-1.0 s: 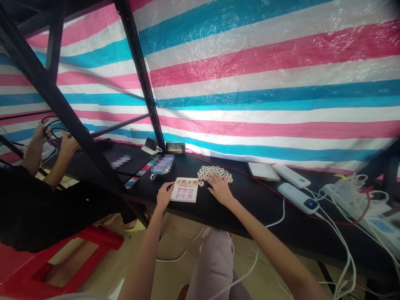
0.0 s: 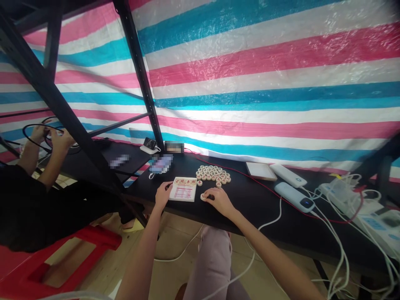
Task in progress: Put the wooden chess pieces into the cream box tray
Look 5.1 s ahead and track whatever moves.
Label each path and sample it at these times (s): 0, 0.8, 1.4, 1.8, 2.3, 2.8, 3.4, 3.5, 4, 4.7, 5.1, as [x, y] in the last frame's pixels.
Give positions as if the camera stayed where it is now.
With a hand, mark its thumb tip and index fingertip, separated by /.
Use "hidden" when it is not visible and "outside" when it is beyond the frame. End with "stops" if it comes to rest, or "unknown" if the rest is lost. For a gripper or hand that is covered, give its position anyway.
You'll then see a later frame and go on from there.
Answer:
round wooden chess piece: [203, 197] [177, 184] hidden hidden hidden hidden hidden hidden hidden hidden hidden
round wooden chess piece: [219, 184] [219, 184] [218, 184] [218, 184] [201, 198] [181, 186] hidden hidden hidden hidden hidden
round wooden chess piece: [200, 182] [200, 182] [200, 182] [200, 182] [200, 182] [200, 183] [200, 183] [200, 183] [200, 192] [190, 184] hidden
right hand: [204, 197]/[205, 198] [176, 185]/[178, 186] [209, 180]/[209, 179] [218, 191]/[218, 185] [201, 197]/[203, 198] [180, 189]/[183, 189] [196, 181]/[192, 178] [204, 186]/[200, 185] [201, 193]/[199, 193] [192, 182]/[191, 184] [205, 183]/[202, 182]

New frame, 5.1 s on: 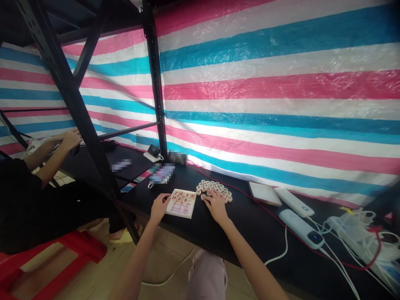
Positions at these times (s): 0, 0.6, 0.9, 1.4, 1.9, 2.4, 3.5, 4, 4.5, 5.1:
round wooden chess piece: [203, 197] [204, 209] [194, 203] [187, 209] [186, 208] hidden hidden hidden hidden hidden
right hand: [206, 200]/[203, 198] [204, 207]/[202, 208] [194, 202]/[193, 200] [193, 201]/[192, 206] [185, 210]/[188, 210] [188, 205]/[191, 205] [188, 203]/[191, 203] [192, 200]/[192, 202] [185, 200]/[186, 198] [188, 198]/[186, 204]

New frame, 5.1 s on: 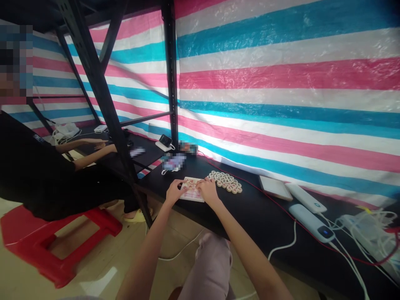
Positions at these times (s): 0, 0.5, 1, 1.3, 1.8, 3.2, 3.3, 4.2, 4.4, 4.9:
round wooden chess piece: hidden [209, 181] [209, 181] [210, 184] [212, 188] [185, 187] hidden hidden hidden hidden
left hand: [188, 189]/[187, 183] [184, 187]/[186, 182] [182, 183]/[185, 180] stops
right hand: [199, 186]/[197, 190] [190, 186]/[189, 189] [186, 188]/[185, 189] [194, 182]/[191, 182] [214, 191]/[211, 190] [186, 187]/[185, 189] [192, 184]/[189, 185] [212, 186]/[212, 186] [214, 185]/[213, 184] [221, 190]/[221, 192]

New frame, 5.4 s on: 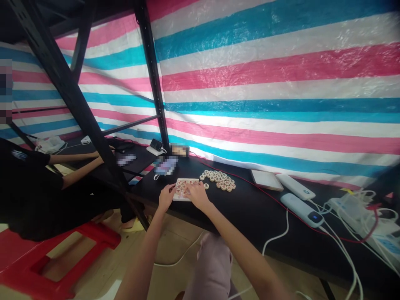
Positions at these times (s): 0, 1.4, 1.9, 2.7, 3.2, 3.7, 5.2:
round wooden chess piece: hidden [209, 200] [189, 190] hidden hidden hidden hidden
round wooden chess piece: hidden hidden hidden hidden [228, 190] [212, 194] hidden
right hand: [184, 194]/[187, 192] [209, 200]/[209, 201] [189, 189]/[190, 192] [192, 190]/[191, 193] [231, 192]/[229, 189] [213, 193]/[212, 190] [223, 194]/[220, 189]

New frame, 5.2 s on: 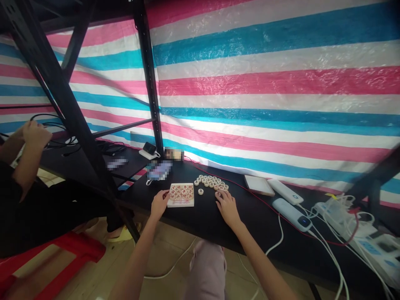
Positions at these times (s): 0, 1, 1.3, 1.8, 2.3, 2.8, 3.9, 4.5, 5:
cream box tray: [181, 195] [181, 195] [181, 195] [181, 195] [181, 195] [181, 195] [211, 200] stops
round wooden chess piece: [217, 194] [172, 200] hidden hidden hidden hidden hidden hidden hidden
round wooden chess piece: hidden hidden hidden [220, 192] [198, 198] [200, 201] [209, 207] hidden hidden
left hand: [170, 193]/[171, 192] [168, 193]/[171, 192] [168, 193]/[171, 192] [168, 193]/[171, 191] [168, 193]/[171, 191] [170, 194]/[172, 192] [200, 197]/[200, 194] stops
right hand: [218, 200]/[215, 195] [172, 202]/[168, 205] [176, 196]/[173, 200] [221, 194]/[221, 193] [206, 202]/[204, 201] [202, 200]/[201, 202] [209, 206]/[209, 209] [212, 211]/[208, 208] [233, 196]/[232, 196]

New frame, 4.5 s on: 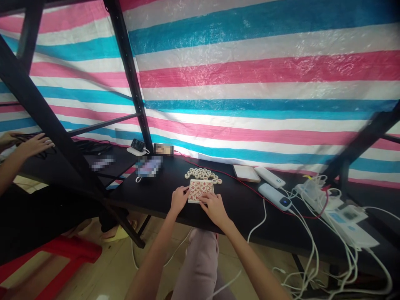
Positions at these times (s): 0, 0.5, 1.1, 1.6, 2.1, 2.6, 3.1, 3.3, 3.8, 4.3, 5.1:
round wooden chess piece: [219, 182] [220, 185] [212, 195] [206, 198] hidden hidden hidden hidden hidden hidden hidden
round wooden chess piece: hidden [215, 181] [215, 181] [215, 181] [214, 181] [213, 181] [208, 191] [206, 199] hidden hidden hidden
right hand: [201, 202]/[198, 199] [222, 186]/[221, 186] [213, 195]/[213, 197] [206, 196]/[207, 201] [212, 178]/[206, 176] [212, 183]/[211, 181] [209, 197]/[206, 193] [208, 201]/[205, 200] [215, 186]/[205, 181] [216, 186]/[203, 188] [213, 184]/[212, 182]

